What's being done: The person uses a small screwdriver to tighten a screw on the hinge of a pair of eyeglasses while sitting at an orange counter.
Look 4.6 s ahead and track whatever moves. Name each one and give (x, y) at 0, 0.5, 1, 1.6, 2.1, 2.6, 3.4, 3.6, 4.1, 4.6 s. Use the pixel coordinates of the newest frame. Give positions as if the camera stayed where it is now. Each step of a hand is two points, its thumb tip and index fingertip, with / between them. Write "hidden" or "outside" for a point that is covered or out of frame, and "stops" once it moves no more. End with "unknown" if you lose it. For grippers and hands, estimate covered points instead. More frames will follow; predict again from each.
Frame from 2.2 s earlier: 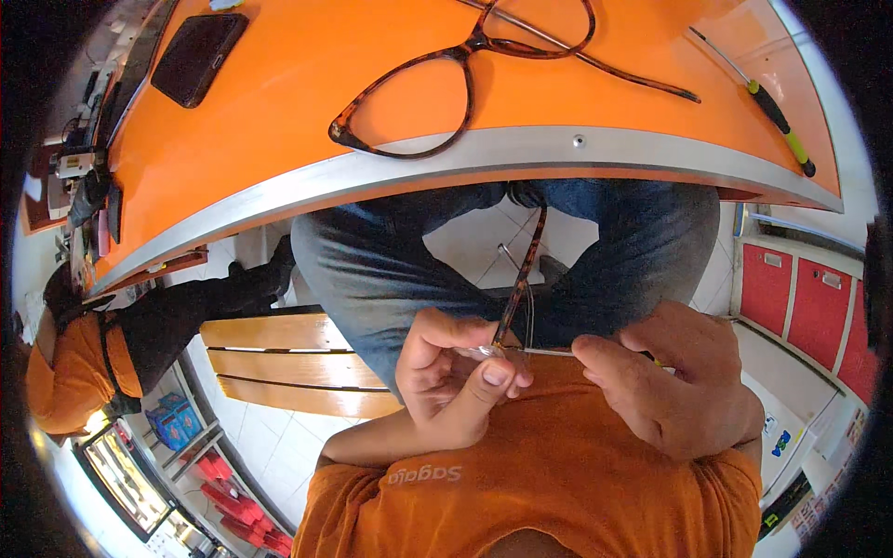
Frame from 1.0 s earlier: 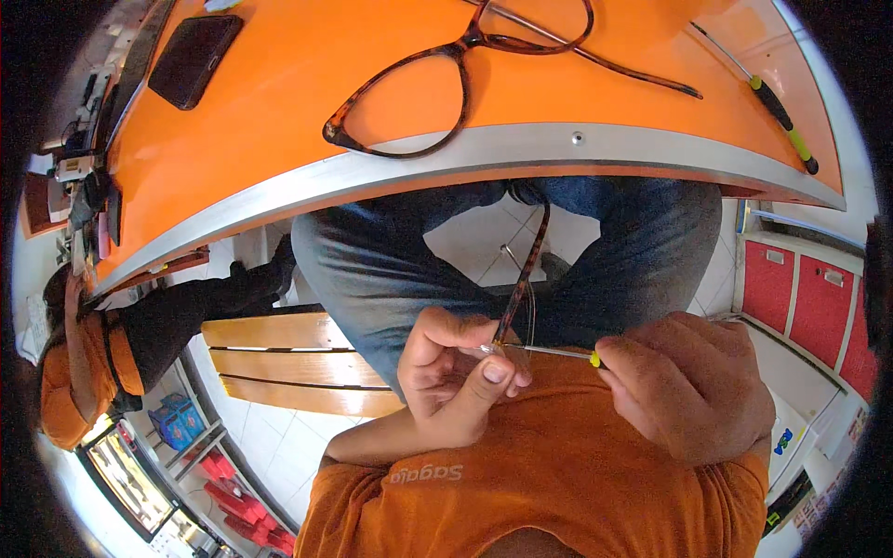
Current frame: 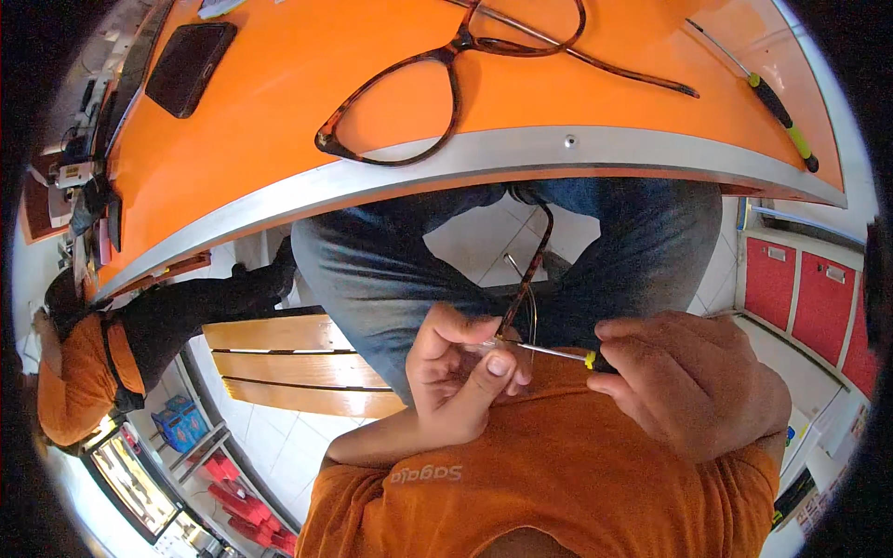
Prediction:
clear eyeglasses with one tortoiseshell arm: (516, 332) (519, 336) (522, 334) (528, 338) (529, 336) (464, 435) (457, 468) (465, 459) (298, 463) (76, 373)
small black and yellow screwdriver: (596, 361) (598, 359) (600, 361) (605, 361) (601, 341) (774, 273) (742, 311) (812, 372) (642, 512) (599, 291)
left hand: (500, 361)/(485, 331) (505, 367)/(485, 340) (509, 363)/(491, 335) (509, 366)/(493, 341) (506, 340)/(503, 306) (453, 418)/(471, 302) (432, 450)/(477, 357) (434, 414)/(464, 321) (221, 436)/(184, 383) (87, 405)/(79, 408)
right hand: (607, 379)/(630, 353) (601, 387)/(631, 361) (607, 391)/(637, 373) (601, 387)/(637, 363) (605, 348)/(641, 348) (708, 308)/(733, 240) (684, 336)/(709, 315) (733, 344)/(761, 326) (583, 513)/(591, 480) (552, 302)/(539, 295)

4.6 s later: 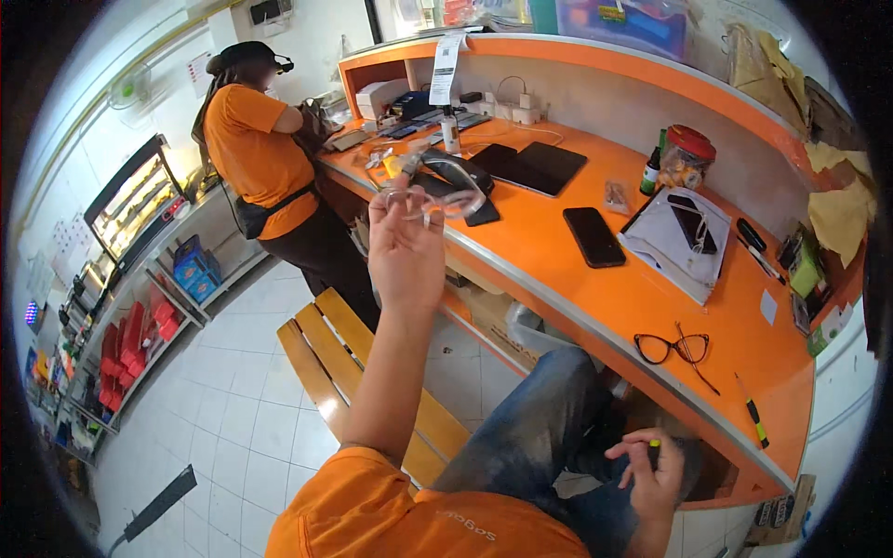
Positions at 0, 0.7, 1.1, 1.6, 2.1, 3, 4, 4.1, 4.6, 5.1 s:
clear eyeglasses with one tortoiseshell arm: (426, 202) (468, 158) (420, 118) (319, 129) (338, 126) (336, 125) hidden hidden hidden hidden
small black and yellow screwdriver: (654, 446) (582, 455) (582, 452) (591, 452) (592, 456) (584, 443) (805, 437) (803, 425) (773, 400) (557, 441)
left hand: (387, 207)/(387, 197) (339, 179)/(342, 166) (319, 168)/(330, 162) (285, 154)/(302, 142) (278, 161)/(294, 150) (258, 154)/(275, 146) (498, 370)/(487, 367) (470, 402)/(458, 399) (407, 527)/(419, 519) (397, 510)/(413, 508)
right hand: (638, 440)/(628, 442) (575, 458)/(578, 458) (572, 454)/(575, 455) (580, 454)/(583, 459) (582, 457)/(585, 460) (573, 450)/(576, 449) (819, 445)/(788, 460) (814, 435)/(782, 453) (788, 409)/(748, 432) (550, 444)/(560, 450)

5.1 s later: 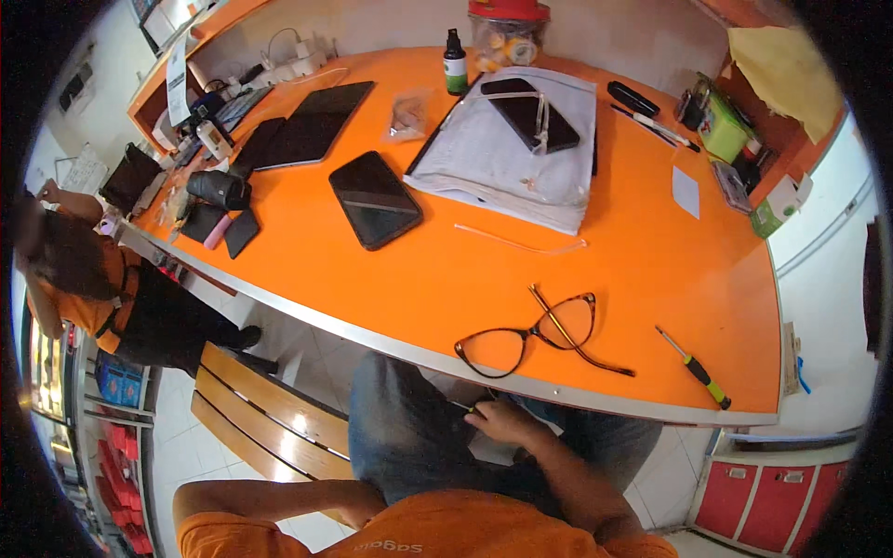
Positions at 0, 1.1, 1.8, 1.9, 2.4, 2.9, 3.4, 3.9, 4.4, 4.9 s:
left hand: (362, 535)/(377, 523) (380, 534)/(397, 521) (380, 534)/(394, 523) (381, 534)/(395, 522) (379, 532)/(395, 521) (382, 530)/(392, 518) (381, 533)/(391, 521) (378, 533)/(388, 519) (378, 532)/(393, 519) (384, 533)/(396, 523)

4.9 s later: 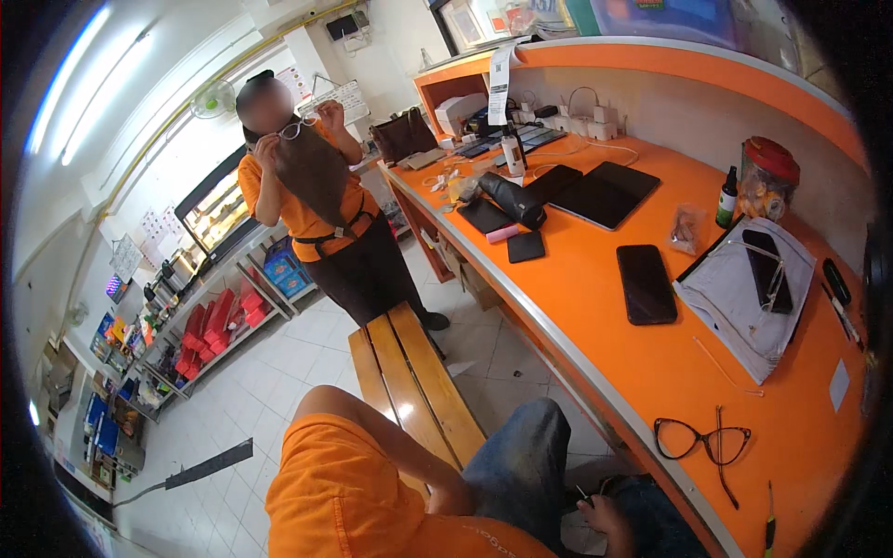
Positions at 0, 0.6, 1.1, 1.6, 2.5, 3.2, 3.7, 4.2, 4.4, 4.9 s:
clear eyeglasses with one tortoiseshell arm: (299, 126) (299, 126) (299, 126) (283, 194) (567, 491) (582, 513) (568, 521) stops
small black and yellow screwdriver: (587, 499) (589, 496) (612, 495) (630, 499) (610, 554) (623, 532) stops
left hand: (430, 532)/(445, 532) (425, 526)/(438, 524) (387, 246)/(375, 236) (331, 179)/(326, 166) (580, 483)/(608, 482) (598, 472)/(613, 459) (591, 476)/(605, 464) (594, 480)/(600, 472) (594, 484)/(600, 472) (595, 488)/(603, 474)
right hand: (580, 502)/(590, 510) (580, 500)/(589, 503) (607, 494)/(606, 504) (623, 497)/(620, 507) (572, 548)/(593, 539) (612, 538)/(629, 521) (602, 550)/(629, 535) (614, 545)/(640, 524) (613, 545)/(634, 526) (619, 543)/(626, 537)

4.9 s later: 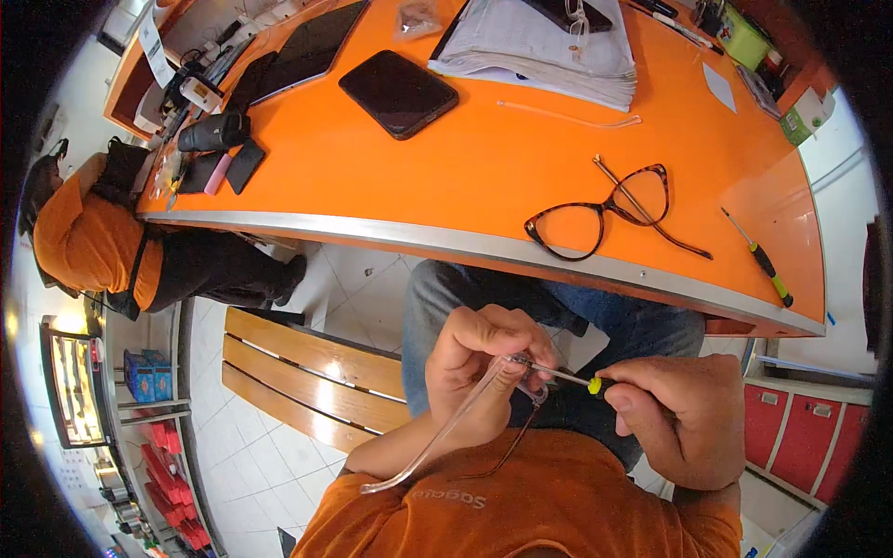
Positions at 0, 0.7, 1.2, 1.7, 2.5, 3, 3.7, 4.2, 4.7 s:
clear eyeglasses with one tortoiseshell arm: (529, 382) (525, 389) (526, 389) (526, 389) (527, 397) (533, 398) (539, 405) (541, 406) (543, 412)
left hand: (522, 367)/(517, 343) (515, 363)/(516, 335) (510, 366)/(511, 337) (515, 364)/(512, 337) (522, 368)/(518, 347) (534, 366)/(533, 351) (542, 364)/(544, 351) (543, 366)/(545, 353) (548, 375)/(550, 363)
right hand: (611, 399)/(613, 383) (602, 409)/(617, 372) (600, 413)/(616, 377) (600, 410)/(615, 378) (598, 412)/(629, 399) (601, 411)/(646, 396) (610, 408)/(641, 391) (605, 406)/(630, 378) (611, 409)/(637, 385)

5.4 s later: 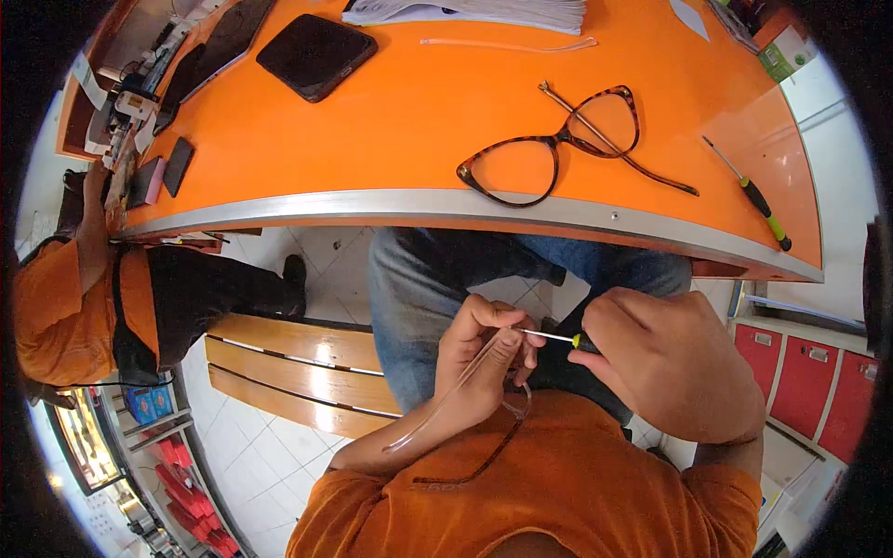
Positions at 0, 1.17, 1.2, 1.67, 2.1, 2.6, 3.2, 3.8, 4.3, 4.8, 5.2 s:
clear eyeglasses with one tortoiseshell arm: (516, 379) (495, 335) (492, 333) (492, 310) (485, 302) (501, 301) (518, 300) (496, 276) (470, 342) (466, 385) (482, 376)
small black and yellow screwdriver: (582, 342) (550, 297) (547, 295) (541, 279) (561, 282) (553, 278) (544, 273) (564, 269) (560, 305) (572, 355) (568, 341)
left hand: (514, 335)/(516, 321) (504, 285)/(507, 284) (501, 282)/(505, 283) (510, 270)/(511, 273) (502, 269)/(510, 272) (504, 267)/(509, 267) (524, 265)/(531, 260) (510, 244)/(515, 243) (483, 289)/(487, 284) (462, 314)/(472, 294) (480, 315)/(493, 298)
right hand: (582, 356)/(618, 351) (548, 310)/(573, 301) (544, 305)/(566, 297) (544, 277)/(555, 268) (559, 271)/(557, 272) (560, 259)/(551, 262) (558, 259)/(554, 262) (566, 253)/(560, 260) (568, 311)/(566, 319) (581, 382)/(589, 344) (578, 365)/(584, 338)

